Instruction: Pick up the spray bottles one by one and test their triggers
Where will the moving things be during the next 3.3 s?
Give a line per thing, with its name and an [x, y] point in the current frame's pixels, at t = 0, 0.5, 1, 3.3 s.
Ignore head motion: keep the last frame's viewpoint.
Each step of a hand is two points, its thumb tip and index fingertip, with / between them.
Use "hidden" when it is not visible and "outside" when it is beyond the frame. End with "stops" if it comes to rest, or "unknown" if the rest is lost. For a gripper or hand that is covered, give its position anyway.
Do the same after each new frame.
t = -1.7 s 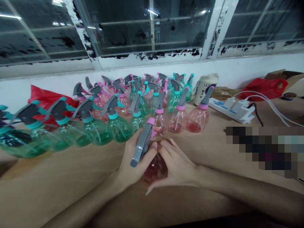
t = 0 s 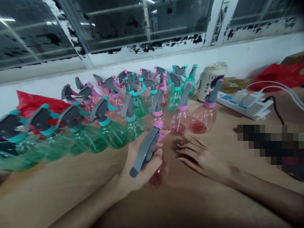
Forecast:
left hand: [159, 151]/[170, 135] [159, 152]/[169, 139] [159, 148]/[162, 148] [155, 151]/[155, 151]
right hand: [183, 159]/[178, 155] [185, 157]/[179, 154] [185, 158]/[179, 154] [185, 161]/[178, 148]

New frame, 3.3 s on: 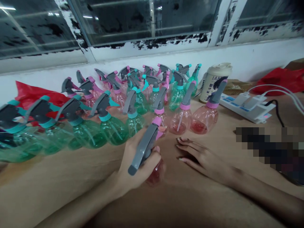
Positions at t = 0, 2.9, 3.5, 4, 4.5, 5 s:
pink spray bottle with grey head: [151, 161] [149, 155] [148, 157] [176, 155] [203, 153] [228, 151]
right hand: [183, 160]/[177, 147] [184, 161]/[176, 148] [184, 162]/[177, 147] [183, 162]/[175, 147] [183, 188]/[177, 143] [220, 179]/[214, 152]

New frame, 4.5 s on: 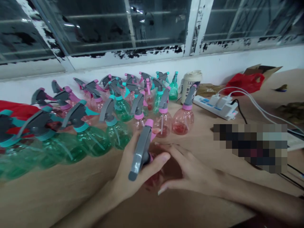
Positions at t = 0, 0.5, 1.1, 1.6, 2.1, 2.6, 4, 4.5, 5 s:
pink spray bottle with grey head: [179, 154] [204, 150] [213, 115] [208, 109] [209, 110] [206, 110] hidden hidden [205, 113]
green spray bottle with grey head: hidden hidden hidden hidden hidden hidden outside outside [71, 214]
right hand: [163, 193]/[157, 148] [197, 178]/[191, 152] [208, 126]/[208, 113] [201, 119]/[202, 106] [203, 118]/[206, 103] [204, 120]/[210, 104] outside outside outside/[114, 175]

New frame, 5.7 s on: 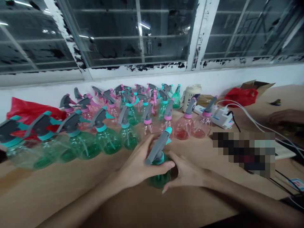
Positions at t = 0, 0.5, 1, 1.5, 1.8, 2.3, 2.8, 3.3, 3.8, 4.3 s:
green spray bottle with grey head: [159, 166] [152, 164] [151, 162] [151, 160] stops
left hand: [171, 163]/[164, 140] [159, 152]/[166, 142] [155, 154]/[162, 145] [157, 154]/[163, 143] [157, 155]/[164, 144] [156, 155]/[162, 145] [157, 152]/[163, 149] [156, 154]/[165, 142] [157, 154]/[161, 149] [156, 151]/[164, 147]
right hand: [165, 193]/[157, 152] [159, 196]/[152, 151] [170, 163]/[165, 157] [166, 162]/[162, 156] [166, 162]/[162, 156] [167, 163]/[163, 157] [169, 178]/[163, 155] [173, 186]/[161, 157] [172, 181]/[162, 155] [171, 173]/[162, 155]

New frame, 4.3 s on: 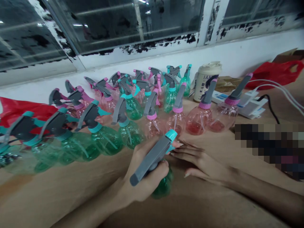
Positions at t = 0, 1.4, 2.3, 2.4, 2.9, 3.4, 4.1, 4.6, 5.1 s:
left hand: [166, 160]/[177, 153] [163, 162]/[168, 161] [163, 161]/[174, 157] [165, 161]/[175, 155] [166, 157]/[173, 151] [169, 155]/[173, 155] [168, 153]/[172, 154] [168, 154]/[173, 149] [170, 154]/[171, 152]
right hand: [184, 176]/[172, 155] [182, 173]/[174, 153] [182, 173]/[173, 153] [181, 172]/[173, 153] [181, 169]/[172, 152] stops

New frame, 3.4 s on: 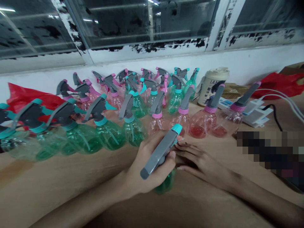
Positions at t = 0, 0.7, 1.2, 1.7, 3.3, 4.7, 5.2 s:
green spray bottle with grey head: [161, 168] [160, 170] [160, 169] [160, 169] [161, 171] outside outside
left hand: [172, 154]/[177, 154] [171, 151]/[176, 153] [171, 153]/[177, 148] [174, 152]/[175, 150] [171, 169]/[165, 142] outside unknown
right hand: [180, 169]/[173, 153] [181, 168]/[173, 154] [181, 168]/[173, 153] [182, 168]/[173, 152] [181, 169]/[173, 152] outside/[10, 157] outside/[16, 141]

